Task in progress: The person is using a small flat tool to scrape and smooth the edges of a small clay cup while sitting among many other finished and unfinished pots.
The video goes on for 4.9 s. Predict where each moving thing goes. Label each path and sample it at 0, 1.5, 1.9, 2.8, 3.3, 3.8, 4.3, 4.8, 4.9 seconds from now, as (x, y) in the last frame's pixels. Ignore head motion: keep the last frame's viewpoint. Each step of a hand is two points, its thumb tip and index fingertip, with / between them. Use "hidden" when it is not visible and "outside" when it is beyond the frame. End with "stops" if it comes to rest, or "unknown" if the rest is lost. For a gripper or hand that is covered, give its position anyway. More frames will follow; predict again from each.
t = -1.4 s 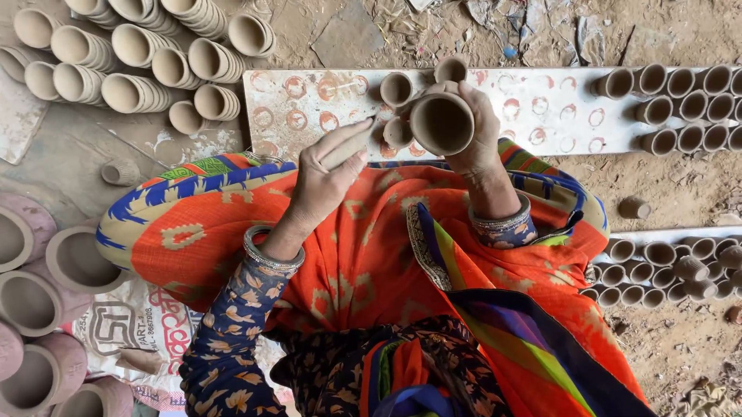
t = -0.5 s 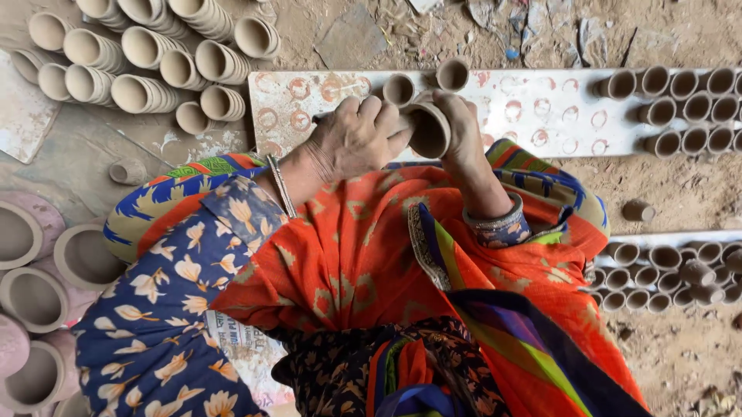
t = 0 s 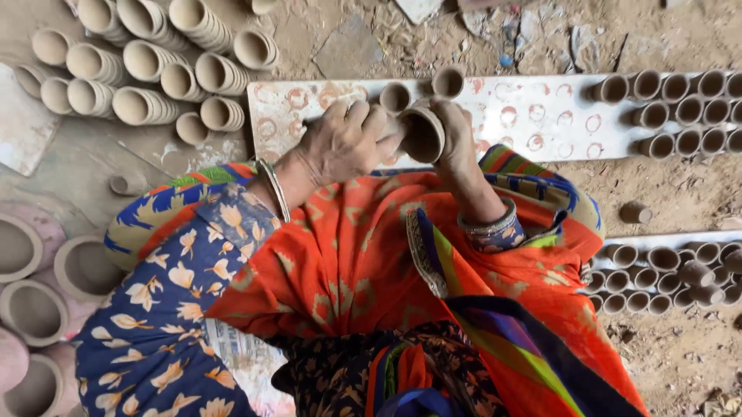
small clay cup: (422, 134) (427, 138) (424, 144) (422, 136) (417, 133) (442, 124) (415, 109) (421, 117) (429, 126)
small flat scraping tool: (397, 129) (361, 166) (392, 142) (402, 145) (404, 156) (312, 126) (327, 145) (340, 163) (348, 169)
left hand: (390, 149)/(392, 135) (365, 168)/(374, 140) (405, 166)/(411, 159) (410, 158)/(414, 150) (414, 162)/(423, 152) (332, 140)/(336, 103) (343, 154)/(349, 121) (355, 169)/(361, 140) (358, 171)/(365, 143)
right hand: (415, 119)/(413, 111) (448, 99)/(408, 110) (434, 111)/(413, 127) (440, 94)/(411, 113) (424, 102)/(413, 103) (443, 88)/(408, 116) (450, 99)/(403, 97) (461, 87)/(405, 97) (456, 93)/(411, 102)

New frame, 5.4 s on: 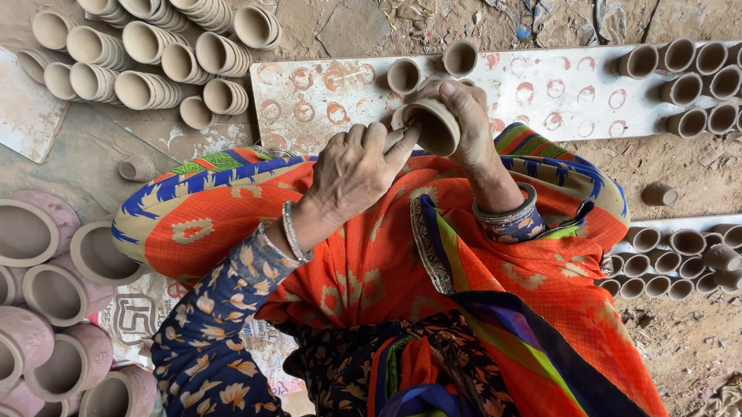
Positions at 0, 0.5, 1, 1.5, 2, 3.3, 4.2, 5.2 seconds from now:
small clay cup: (432, 126) (428, 130) (441, 115) (445, 119) (460, 114) (498, 128) (434, 105) (442, 95)
small flat scraping tool: (397, 138) (406, 147) (408, 153) (373, 148) (429, 119) (483, 112) (413, 96) (314, 64)
left hand: (397, 151)/(414, 126) (418, 161)/(431, 141) (420, 159)/(432, 132) (375, 158)/(391, 130) (419, 140)/(456, 103) (477, 127)/(476, 116) (400, 105)/(392, 97) (333, 75)/(338, 89)
right hand: (446, 85)/(412, 108) (447, 86)/(419, 104) (471, 76)/(429, 91) (473, 78)/(418, 99) (415, 118)/(427, 96) (529, 94)/(499, 97) (443, 69)/(426, 75) (461, 65)/(407, 90)

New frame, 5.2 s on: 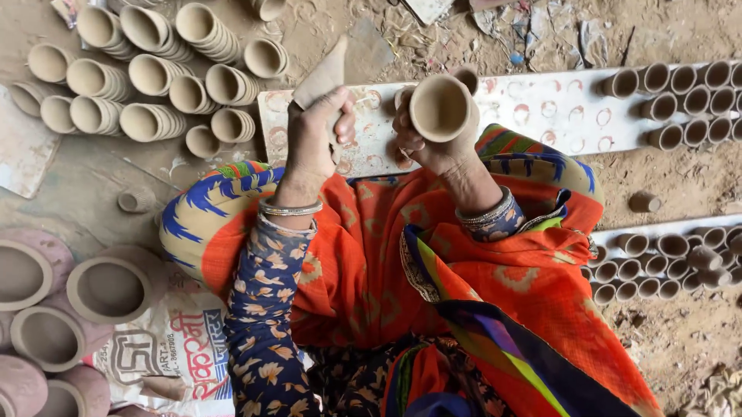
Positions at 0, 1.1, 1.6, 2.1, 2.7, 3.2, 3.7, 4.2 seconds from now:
small clay cup: (441, 108) (489, 46) (387, 94) (437, 100) (427, 89) (401, 85) (424, 91) (445, 102)
small flat scraping tool: (323, 76) (318, 74) (353, 78) (307, 84) (319, 83) (318, 85) (321, 79) (393, 140)
left hand: (340, 88)/(345, 101) (319, 61)/(325, 43) (338, 68)/(372, 38) (279, 76)/(303, 39) (290, 75)/(323, 49) (298, 75)/(316, 48) (326, 78)/(336, 54) (397, 135)/(403, 106)
right hand: (457, 80)/(409, 102) (463, 62)/(494, 12) (383, 109)/(380, 66) (471, 58)/(411, 68) (447, 47)/(390, 78) (440, 73)/(394, 77) (460, 46)/(399, 73) (475, 66)/(432, 72)

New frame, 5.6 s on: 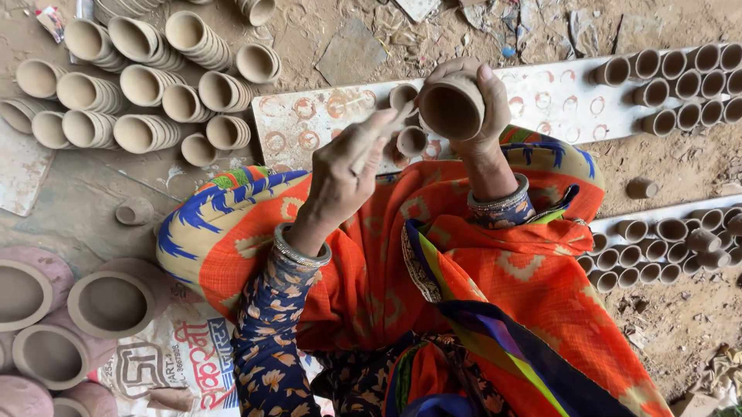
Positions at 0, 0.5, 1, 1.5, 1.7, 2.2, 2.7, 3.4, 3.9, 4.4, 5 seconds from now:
small clay cup: (451, 107) (435, 118) (430, 119) (423, 111) (418, 108) (460, 105) (453, 80) (437, 101) (429, 108) (421, 124) (417, 126)
small flat scraping tool: (380, 137) (424, 157) (414, 157) (411, 150) (411, 147) (329, 109) (351, 115) (350, 120) (390, 142) (411, 153) (408, 153)
left hand: (378, 138)/(382, 111) (428, 157)/(437, 129) (431, 155)/(438, 144) (424, 149)/(431, 136) (414, 138)/(415, 125) (348, 114)/(350, 75) (371, 121)/(375, 88) (367, 118)/(371, 91) (392, 143)/(404, 109) (414, 155)/(421, 133) (411, 159)/(428, 140)
right hand: (490, 67)/(434, 79) (463, 81)/(418, 94) (450, 88)/(415, 97) (437, 85)/(407, 94) (434, 77)/(405, 89) (490, 58)/(436, 82) (482, 52)/(423, 63) (470, 56)/(421, 71) (457, 66)/(414, 82) (422, 96)/(411, 96) (428, 90)/(406, 109)

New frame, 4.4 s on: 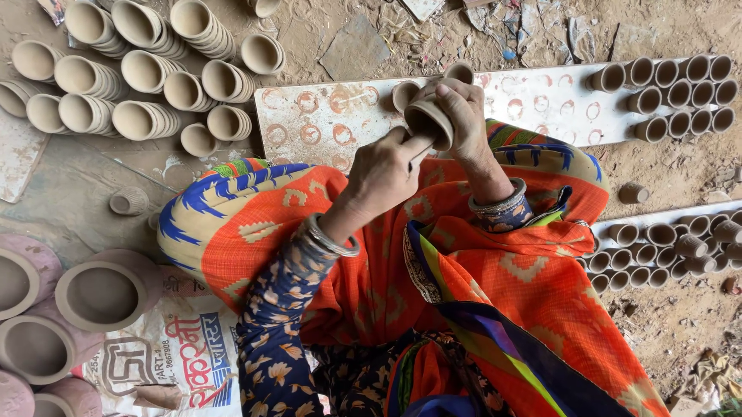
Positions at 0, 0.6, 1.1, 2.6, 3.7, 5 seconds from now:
small clay cup: (430, 122) (425, 124) (443, 115) (445, 95) (422, 116) (426, 114)
small flat scraping tool: (417, 151) (414, 151) (387, 136) (333, 105) (402, 137) (403, 124)
left hand: (421, 153)/(429, 131) (418, 157)/(436, 138) (397, 152)/(421, 130) (358, 108)/(359, 69) (404, 146)/(408, 123) (404, 139)/(408, 119)
right hand: (433, 93)/(421, 93) (439, 87)/(415, 106) (448, 79)/(429, 80) (480, 64)/(426, 83) (440, 77)/(411, 92) (447, 77)/(417, 85)

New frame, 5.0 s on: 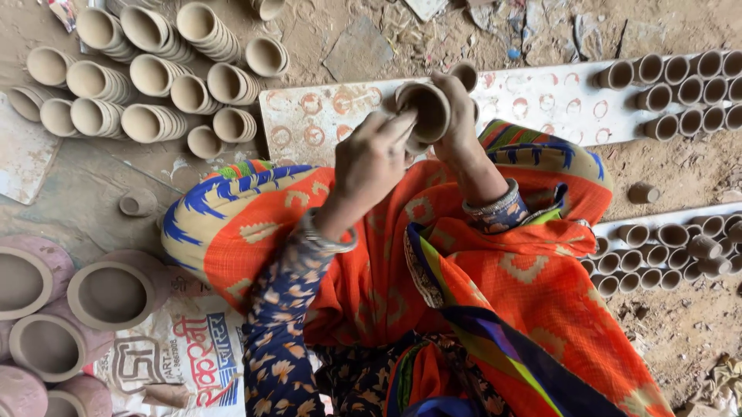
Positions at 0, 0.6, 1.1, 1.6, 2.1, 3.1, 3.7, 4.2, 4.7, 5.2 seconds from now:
small clay cup: (424, 112) (449, 105) (432, 95) (435, 57) (466, 57) (452, 110) (438, 128) hidden hidden hidden
small flat scraping tool: (401, 123) (315, 99) (324, 95) (299, 101) (268, 65) (344, 94) hidden hidden hidden hidden
left hand: (403, 139)/(406, 118) (336, 99)/(330, 62) (344, 101)/(338, 67) (269, 74)/(274, 48) (273, 74)/(275, 52) (324, 84)/(342, 48) (446, 164)/(439, 112) (415, 149)/(408, 98) (454, 208)/(471, 199) (404, 110)/(388, 72)
right hand: (444, 75)/(415, 84) (451, 74)/(415, 103) (442, 75)/(406, 93) (465, 53)/(443, 39) (457, 70)/(471, 47) (460, 67)/(416, 110) (446, 78)/(409, 90) (437, 101)/(454, 90) (423, 153)/(414, 149) (426, 130)/(406, 123)

